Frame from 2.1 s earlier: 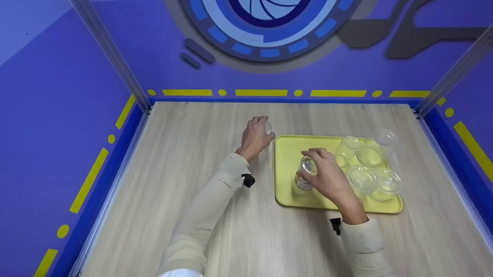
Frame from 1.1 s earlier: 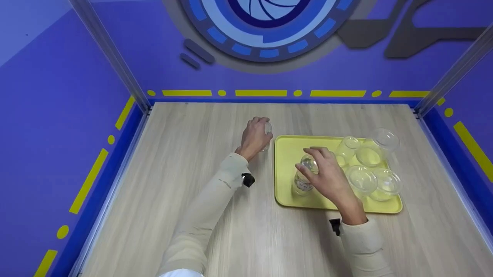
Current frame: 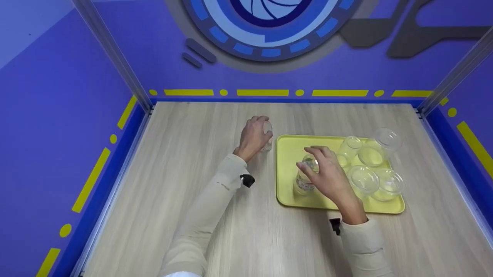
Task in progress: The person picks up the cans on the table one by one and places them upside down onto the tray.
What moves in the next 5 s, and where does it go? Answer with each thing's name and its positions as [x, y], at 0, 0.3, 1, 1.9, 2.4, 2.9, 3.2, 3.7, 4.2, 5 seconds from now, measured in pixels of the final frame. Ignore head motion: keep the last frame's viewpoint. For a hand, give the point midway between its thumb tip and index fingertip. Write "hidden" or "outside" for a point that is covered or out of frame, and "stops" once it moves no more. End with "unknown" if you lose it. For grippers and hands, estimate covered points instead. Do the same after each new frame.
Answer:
clear unlabeled plastic can: [266, 135] [265, 135] [263, 132] [258, 133] [256, 135] [256, 137] [256, 138] [256, 139] [259, 142] [263, 143]
left hand: [272, 128] [271, 127] [264, 123] [253, 126] [249, 128] [246, 131] [244, 132] [242, 135] [243, 139] [246, 140]

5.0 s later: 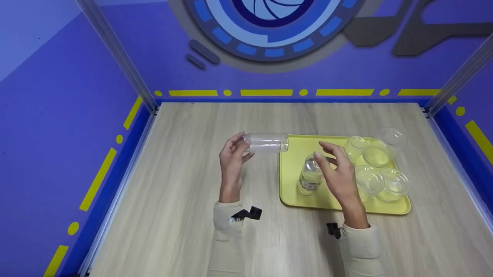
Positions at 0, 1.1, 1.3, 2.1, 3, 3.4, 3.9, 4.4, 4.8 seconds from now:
clear unlabeled plastic can: [266, 143] [277, 142] [278, 142] [282, 144] [285, 144] stops
left hand: [249, 140] [259, 139] [260, 139] [263, 141] [265, 141] stops
right hand: [320, 152] [318, 145] [317, 144] [309, 143] stops

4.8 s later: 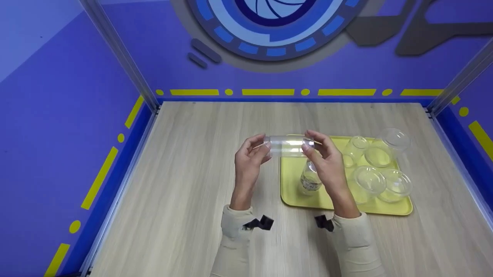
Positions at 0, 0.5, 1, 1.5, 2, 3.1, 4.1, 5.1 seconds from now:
clear unlabeled plastic can: [289, 146] [290, 146] [294, 145] [299, 142] [303, 139] [306, 137] [309, 136] [313, 137]
left hand: [269, 143] [269, 143] [267, 144] [264, 145] [264, 149] [275, 155] [280, 157] [283, 164]
right hand: [308, 142] [308, 142] [312, 141] [318, 138] [322, 136] [324, 133] stops

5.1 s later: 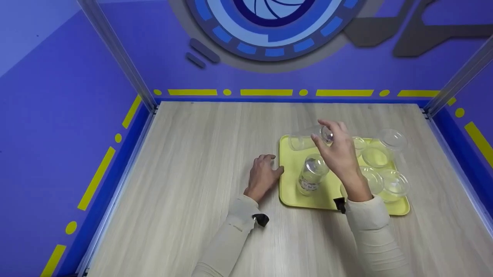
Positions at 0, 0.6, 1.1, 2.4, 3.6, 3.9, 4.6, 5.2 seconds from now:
right hand: [318, 131] [316, 132] [315, 131] [310, 131] [309, 131] [309, 132] [307, 133] [308, 138]

